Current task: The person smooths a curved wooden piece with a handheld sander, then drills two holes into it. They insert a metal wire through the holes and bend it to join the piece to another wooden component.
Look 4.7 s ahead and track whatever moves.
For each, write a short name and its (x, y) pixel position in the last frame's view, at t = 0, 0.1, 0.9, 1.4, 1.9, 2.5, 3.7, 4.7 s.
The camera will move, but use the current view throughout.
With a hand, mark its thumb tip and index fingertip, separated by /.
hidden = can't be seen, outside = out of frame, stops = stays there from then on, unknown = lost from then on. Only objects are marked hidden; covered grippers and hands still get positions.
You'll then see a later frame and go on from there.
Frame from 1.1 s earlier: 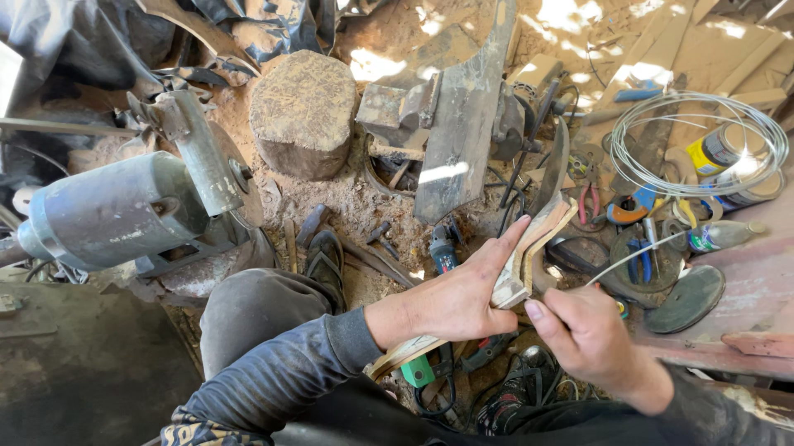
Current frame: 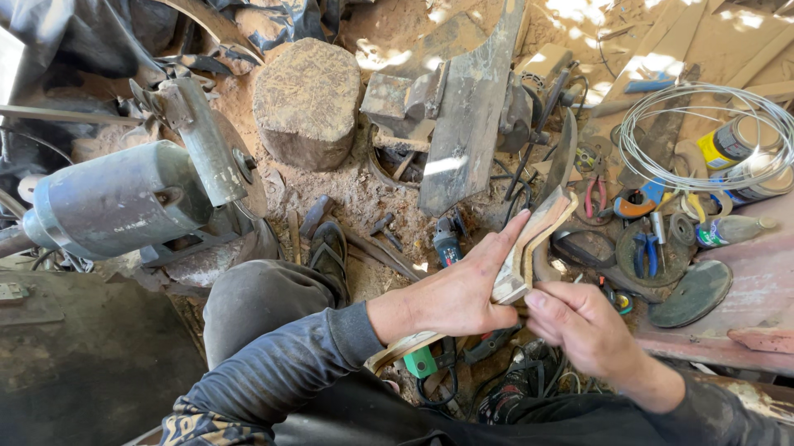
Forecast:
curved wooden sheath piece: (509, 275) (518, 262) (465, 235) (493, 239) (486, 207) (489, 250) (504, 254) (494, 257)
bent piece of metal wire: (553, 273) (574, 255) (513, 110) (514, 192) (523, 276) (607, 249) (579, 293) (574, 294)
left hand: (512, 312)/(519, 204) (513, 297)/(508, 192) (450, 137)/(440, 103) (435, 180)/(510, 210) (480, 220)/(512, 228) (514, 205)/(508, 222) (511, 212)/(511, 223) (502, 219)/(513, 237)
right hand: (535, 290)/(531, 314) (541, 288)/(542, 297) (466, 325)/(486, 257) (580, 289)/(573, 215) (616, 229)/(643, 193) (520, 331)/(519, 306) (495, 328)/(494, 316) (484, 318)/(481, 312)

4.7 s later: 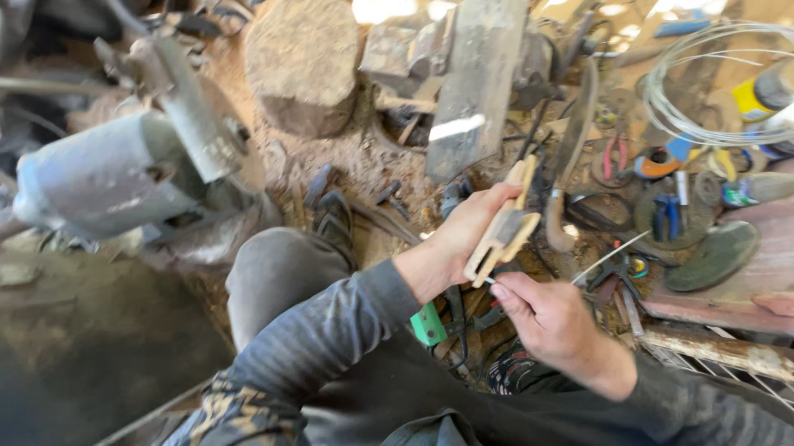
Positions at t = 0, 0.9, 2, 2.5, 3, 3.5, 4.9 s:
curved wooden sheath piece: (507, 225) (464, 149) (474, 92) (470, 92) (469, 93) (468, 92) (469, 105)
bent piece of metal wire: (595, 265) (602, 186) (546, 116) (538, 118) (539, 113) (540, 112) (600, 211)
blue-handled pliers: (665, 214) (665, 214) (474, 218) (473, 217) (472, 214) (471, 214) hidden
left hand: (517, 184)/(528, 203) (463, 161)/(496, 138) (498, 152)/(505, 143) (499, 159)/(494, 174) (498, 159)/(493, 175) (498, 159)/(494, 175) (505, 81)/(445, 33)
right hand: (496, 290)/(494, 284) (657, 206)/(683, 208) (489, 212)/(483, 226) (490, 201)/(479, 218) (497, 191)/(473, 208) (499, 188)/(473, 214) (608, 224)/(616, 236)

